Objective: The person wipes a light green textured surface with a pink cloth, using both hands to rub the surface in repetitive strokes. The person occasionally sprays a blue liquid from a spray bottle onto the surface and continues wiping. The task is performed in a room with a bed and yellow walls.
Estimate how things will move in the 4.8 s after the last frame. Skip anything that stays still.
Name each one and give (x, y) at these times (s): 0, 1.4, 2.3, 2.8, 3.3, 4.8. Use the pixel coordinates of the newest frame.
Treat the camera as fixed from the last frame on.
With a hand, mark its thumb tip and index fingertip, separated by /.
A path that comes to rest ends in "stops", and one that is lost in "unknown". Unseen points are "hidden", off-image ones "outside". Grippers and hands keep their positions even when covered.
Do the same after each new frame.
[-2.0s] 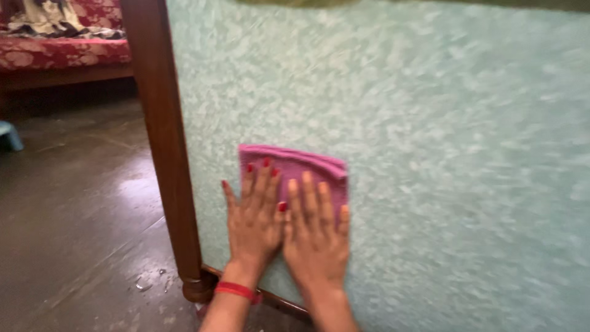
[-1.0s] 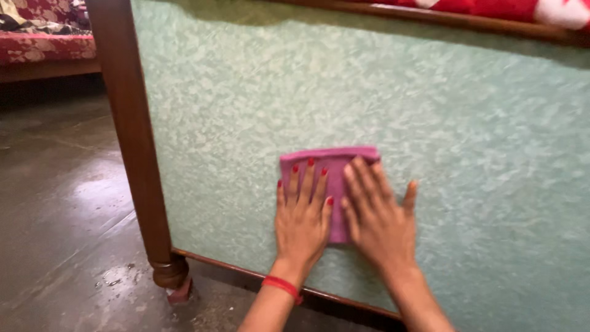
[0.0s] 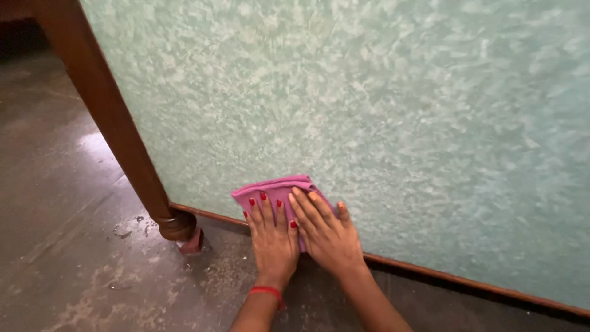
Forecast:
pink cloth: (284, 211) (381, 210) (372, 218) (455, 114) (532, 4) (442, 100)
left hand: (293, 223)/(281, 198) (376, 218)/(378, 190) (370, 225)/(372, 197) (451, 122)/(462, 62) (520, 29)/outside (436, 111)/(430, 60)
right hand: (300, 222)/(293, 194) (384, 219)/(400, 191) (386, 257)/(394, 236) (480, 242)/(504, 216) (541, 28)/outside (455, 103)/(473, 53)

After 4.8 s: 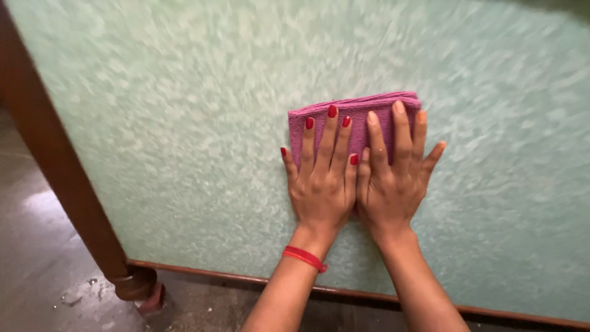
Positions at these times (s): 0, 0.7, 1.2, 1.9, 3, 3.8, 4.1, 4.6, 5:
pink cloth: (356, 148) (319, 246) (373, 171) (339, 247) (338, 270) (181, 240) (308, 239) (342, 197) (221, 180)
left hand: (354, 156)/(344, 119) (318, 254)/(313, 228) (364, 181)/(365, 139) (332, 255)/(333, 232) (327, 284)/(329, 255) (194, 256)/(174, 229) (309, 253)/(300, 222) (343, 200)/(345, 166) (217, 185)/(201, 154)
right hand: (365, 150)/(371, 115) (325, 252)/(332, 229) (375, 179)/(391, 140) (337, 256)/(347, 233) (336, 291)/(336, 259) (206, 254)/(180, 223) (312, 259)/(310, 220) (344, 202)/(362, 169) (220, 188)/(226, 153)

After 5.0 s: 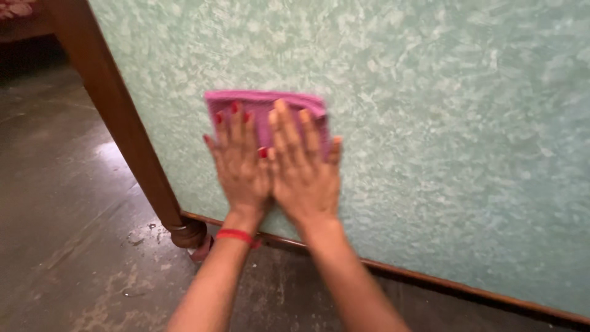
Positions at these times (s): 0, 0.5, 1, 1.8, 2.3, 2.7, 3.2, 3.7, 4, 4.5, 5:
pink cloth: (268, 140) (295, 136) outside (235, 1) (357, 80) (508, 95) (271, 93) (208, 171) (278, 171) (375, 132) (332, 207)
left hand: (264, 146)/(248, 113) (296, 150)/(278, 112) outside (247, 69)/(211, 9) (348, 127)/(338, 82) (463, 142)/(495, 83) (283, 144)/(245, 78) (233, 203)/(203, 165) (288, 208)/(271, 163) (376, 181)/(375, 108) (332, 239)/(332, 193)
right hand: (267, 149)/(275, 110) (308, 135)/(307, 92) outside (246, 56)/outside (370, 125)/(363, 73) (463, 147)/(538, 76) (277, 159)/(264, 70) (233, 200)/(200, 158) (288, 202)/(279, 156) (371, 171)/(400, 98) (324, 231)/(345, 191)

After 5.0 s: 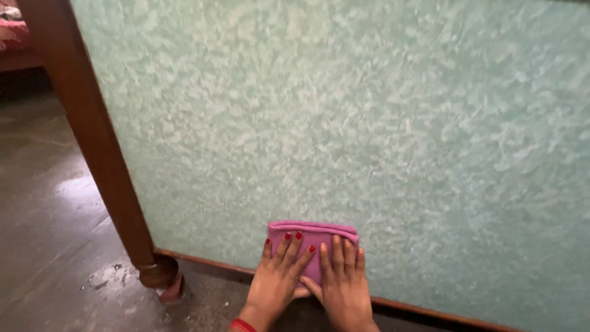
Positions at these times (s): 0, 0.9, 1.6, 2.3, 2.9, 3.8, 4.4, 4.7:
pink cloth: (313, 257) (389, 169) (353, 255) (387, 172) (360, 276) (395, 266) (247, 252) (178, 238)
left hand: (311, 289)/(312, 244) (392, 168)/(382, 125) (349, 262)/(347, 230) (377, 179)/(389, 149) (354, 288)/(360, 265) (385, 281)/(397, 254) (235, 276)/(235, 248) (172, 265)/(164, 232)
right hand: (304, 281)/(325, 243) (405, 160)/(429, 124) (355, 263)/(367, 237) (386, 187)/(400, 155) (359, 288)/(366, 268) (394, 299)/(413, 260) (241, 282)/(244, 251) (177, 263)/(170, 231)

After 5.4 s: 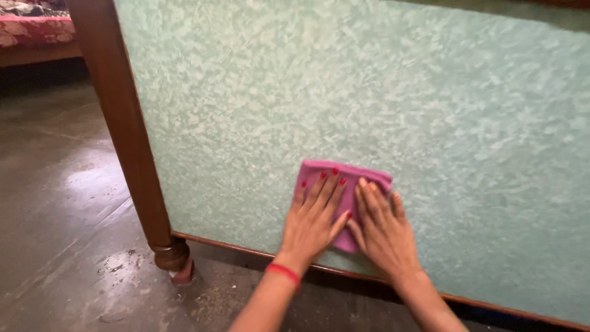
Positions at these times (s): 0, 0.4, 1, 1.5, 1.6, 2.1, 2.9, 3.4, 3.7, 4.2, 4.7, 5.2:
pink cloth: (342, 206) (364, 190) (318, 253) (345, 213) (364, 185) (350, 220) (357, 221) (369, 219) (350, 253) (359, 237) (386, 202) (430, 182)
left hand: (348, 214)/(343, 179) (354, 197)/(357, 167) (314, 265)/(313, 243) (339, 216)/(342, 190) (354, 188)/(358, 157) (340, 227)/(343, 203) (348, 226)/(349, 200) (360, 223)/(362, 201) (343, 258)/(345, 237) (344, 243)/(354, 217) (376, 207)/(382, 176) (388, 179)/(403, 145)
right hand: (349, 220)/(361, 186) (360, 196)/(371, 170) (316, 262)/(320, 242) (352, 215)/(352, 186) (373, 179)/(376, 150) (347, 223)/(352, 201) (370, 238)/(364, 204) (365, 225)/(370, 206) (348, 259)/(352, 241) (362, 248)/(363, 220) (380, 206)/(390, 178) (398, 193)/(443, 155)

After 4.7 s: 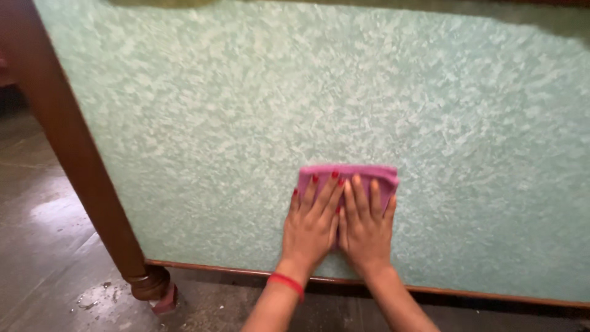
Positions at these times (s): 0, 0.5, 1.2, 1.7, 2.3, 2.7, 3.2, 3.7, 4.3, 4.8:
pink cloth: (346, 207) (385, 184) (299, 82) (414, 127) (290, 171) (373, 157) (270, 179) (344, 161) (167, 201) (249, 214)
left hand: (337, 213)/(340, 182) (344, 184)/(355, 151) (227, 127)/(209, 85) (205, 136)/(173, 100) (209, 148)/(184, 114) (209, 155)/(179, 123) (196, 153)/(173, 121) (195, 160)/(174, 128) (126, 194)/(99, 166) (165, 185)/(144, 153)
right hand: (341, 211)/(349, 182) (357, 198)/(394, 157) (263, 100)/(277, 44) (377, 141)/(410, 92) (268, 188)/(259, 156) (344, 167)/(348, 134) (251, 194)/(239, 166) (316, 170)/(320, 140) (152, 215)/(135, 188) (235, 230)/(221, 203)

